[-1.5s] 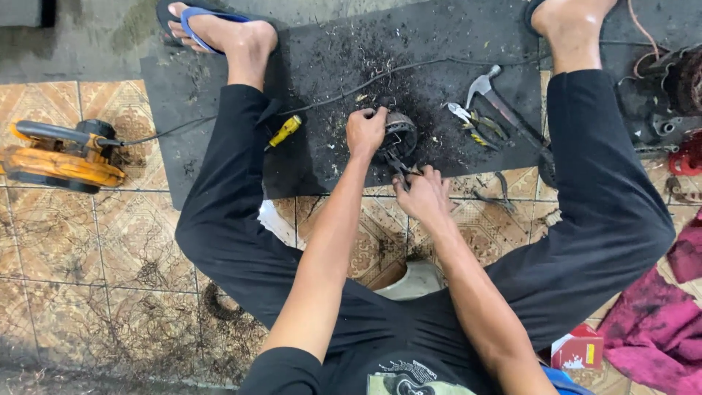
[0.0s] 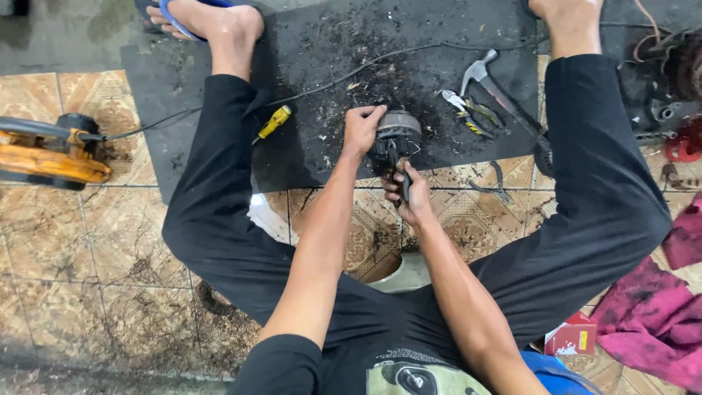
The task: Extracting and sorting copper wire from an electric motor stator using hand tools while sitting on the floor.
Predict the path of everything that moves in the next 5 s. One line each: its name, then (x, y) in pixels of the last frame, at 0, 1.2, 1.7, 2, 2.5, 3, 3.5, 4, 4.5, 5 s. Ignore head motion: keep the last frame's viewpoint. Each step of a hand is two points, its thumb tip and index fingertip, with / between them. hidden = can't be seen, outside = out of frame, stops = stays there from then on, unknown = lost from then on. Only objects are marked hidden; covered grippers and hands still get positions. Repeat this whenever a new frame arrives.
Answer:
round dark metal motor stator: (396, 136) (406, 142) (410, 139) (410, 138) (410, 139) (406, 139) (400, 134) stops
pliers with orange and black handles: (401, 176) (401, 167) (403, 167) (406, 169) (404, 170) (401, 172) (408, 173) (403, 157) (408, 167) (399, 175)
left hand: (386, 107)/(387, 116) (417, 104)/(382, 104) (418, 108)/(384, 97) (417, 108)/(390, 98) (419, 111)/(385, 95) (417, 111)/(387, 99) (390, 104)/(365, 103) (396, 109)/(371, 106) (387, 103)/(366, 106) (394, 105)/(375, 105)
right hand: (404, 159)/(400, 177) (395, 168)/(401, 177) (399, 161)/(398, 180) (402, 162)/(397, 177) (404, 152)/(403, 169) (404, 159)/(401, 174) (413, 165)/(412, 185) (404, 146)/(399, 160) (403, 170)/(411, 186) (402, 172)/(402, 194)

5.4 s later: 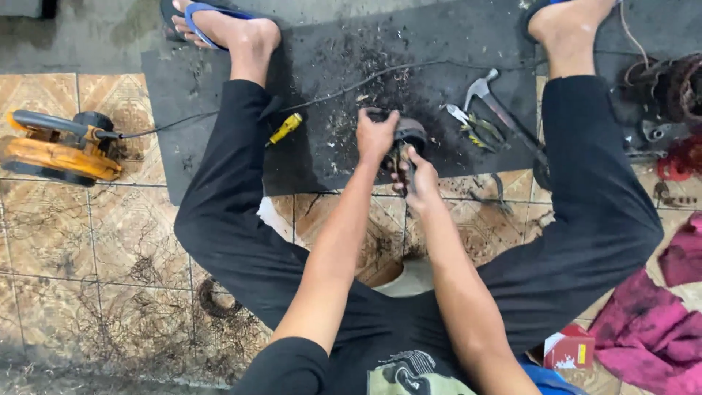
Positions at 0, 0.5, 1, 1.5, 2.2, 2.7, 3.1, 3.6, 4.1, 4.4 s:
round dark metal motor stator: (405, 138) (397, 140) (394, 145) (409, 156) (414, 164) (418, 151) (449, 127) (444, 123) (421, 129) (438, 130)
pliers with orange and black handles: (407, 166) (390, 162) (399, 168) (448, 161) (459, 167) (454, 154) (466, 141) (481, 145) (450, 168) (455, 150)
left hand: (395, 112)/(379, 113) (380, 117)/(374, 118) (378, 120)/(379, 123) (411, 135)/(398, 126) (301, 65)/(299, 64) (402, 85)/(356, 46) (443, 96)/(411, 62) (444, 107)/(440, 109) (419, 104)/(418, 107) (446, 103)/(441, 107)
right hand: (409, 147)/(406, 164) (384, 149)/(389, 165) (396, 172)/(402, 182) (426, 147)/(434, 165) (433, 164)/(440, 170) (425, 153)/(436, 162) (434, 140)/(441, 152) (467, 146)/(459, 157) (443, 175)/(447, 189) (441, 160)/(455, 160)

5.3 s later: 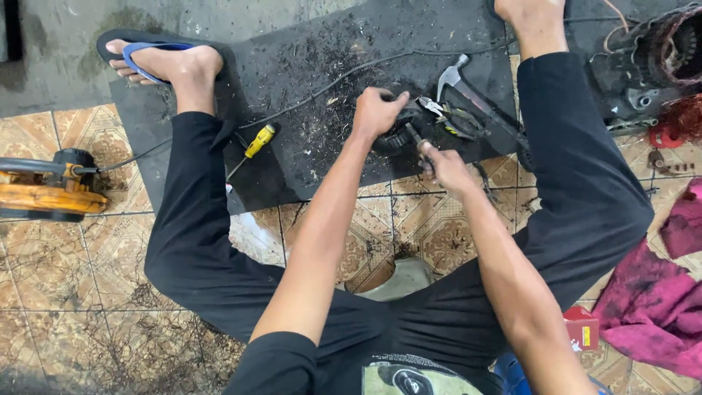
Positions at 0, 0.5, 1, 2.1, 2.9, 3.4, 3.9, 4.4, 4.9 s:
round dark metal motor stator: (398, 127) (395, 131) (367, 140) (375, 140) (387, 140) (391, 138) (376, 135) (380, 139) (379, 140)
pliers with orange and black handles: (422, 148) (421, 151) (395, 157) (394, 153) (411, 160) (405, 155) (402, 160) (391, 154) (392, 170)
left hand: (410, 97)/(403, 106) (404, 100)/(396, 107) (372, 107)/(357, 110) (383, 114)/(366, 123) (390, 108)/(382, 123) (391, 116)/(390, 118) (387, 107)/(374, 123) (391, 116)/(379, 130) (391, 115)/(379, 128)
right hand: (424, 146)/(424, 168) (418, 149)/(425, 176) (394, 156)/(411, 181) (387, 153)/(394, 169) (400, 172)/(423, 175) (398, 162)/(415, 173) (400, 150)/(406, 163) (393, 153)/(409, 170) (396, 170)/(404, 193)

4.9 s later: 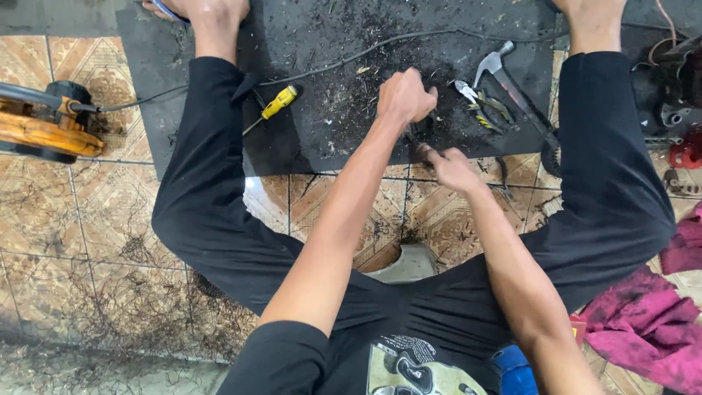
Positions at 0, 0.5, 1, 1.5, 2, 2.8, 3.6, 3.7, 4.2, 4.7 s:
pliers with orange and black handles: (423, 150) (429, 141) (425, 128) (409, 142) (416, 151) (408, 153) (412, 144) (413, 148) (414, 140) (408, 145)
right hand: (427, 151)/(432, 176) (429, 135)/(433, 155) (424, 127)/(418, 146) (403, 145)/(414, 161) (413, 140)/(411, 154) (411, 140)/(400, 151) (407, 146)/(419, 157) (407, 151)/(418, 161) (410, 138)/(418, 167) (412, 136)/(404, 156)

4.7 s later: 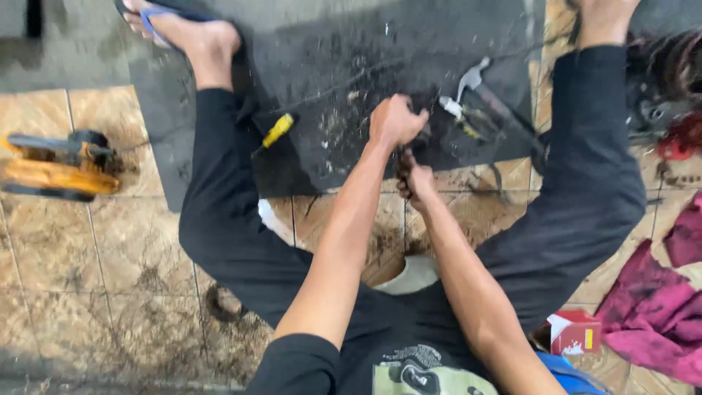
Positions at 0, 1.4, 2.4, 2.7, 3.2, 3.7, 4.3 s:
left hand: (422, 115)/(410, 125) (421, 103)/(406, 112) (421, 105)/(402, 100) stops
right hand: (408, 153)/(402, 173) outside/(572, 25) outside outside outside outside outside

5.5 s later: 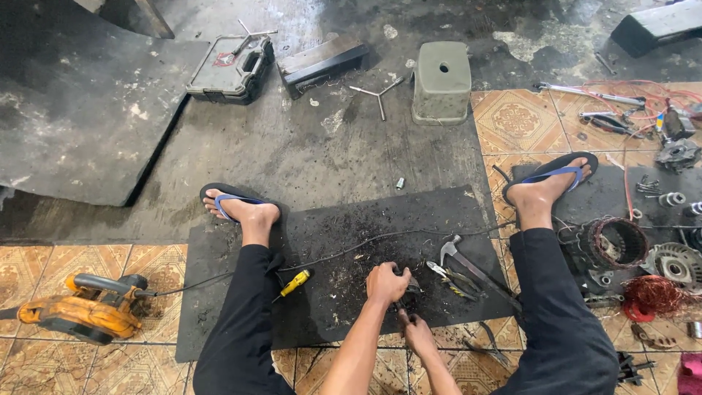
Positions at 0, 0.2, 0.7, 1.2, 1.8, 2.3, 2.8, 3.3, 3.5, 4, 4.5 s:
round dark metal motor stator: (403, 293) (403, 293) (402, 297) (403, 293) (400, 301) (399, 300) (390, 295) (392, 296) (392, 297) (378, 302) (387, 320)
pliers with orange and black handles: (403, 317) (404, 318) (403, 319) (411, 313) (406, 323) (398, 332) (409, 325) (417, 332) (399, 324) (422, 347) (455, 343)
left hand: (409, 269)/(394, 265) (409, 269)/(395, 264) (413, 274)/(402, 281) (418, 272)/(402, 278) (413, 283)/(401, 293) (413, 282)/(400, 288) (403, 280)/(393, 282) (405, 281)/(396, 287) (405, 283)/(395, 288) (387, 277)/(379, 289) (374, 289)/(371, 317)
right hand: (526, 148)/(579, 171) (543, 151)/(575, 176) (540, 137)/(580, 171) (435, 273)/(460, 277) (395, 322)/(399, 331) (394, 326)/(392, 330) (403, 323)/(403, 332) (402, 337)/(408, 347) (390, 324)/(393, 329) (421, 360)/(423, 361) (449, 336)/(454, 336)

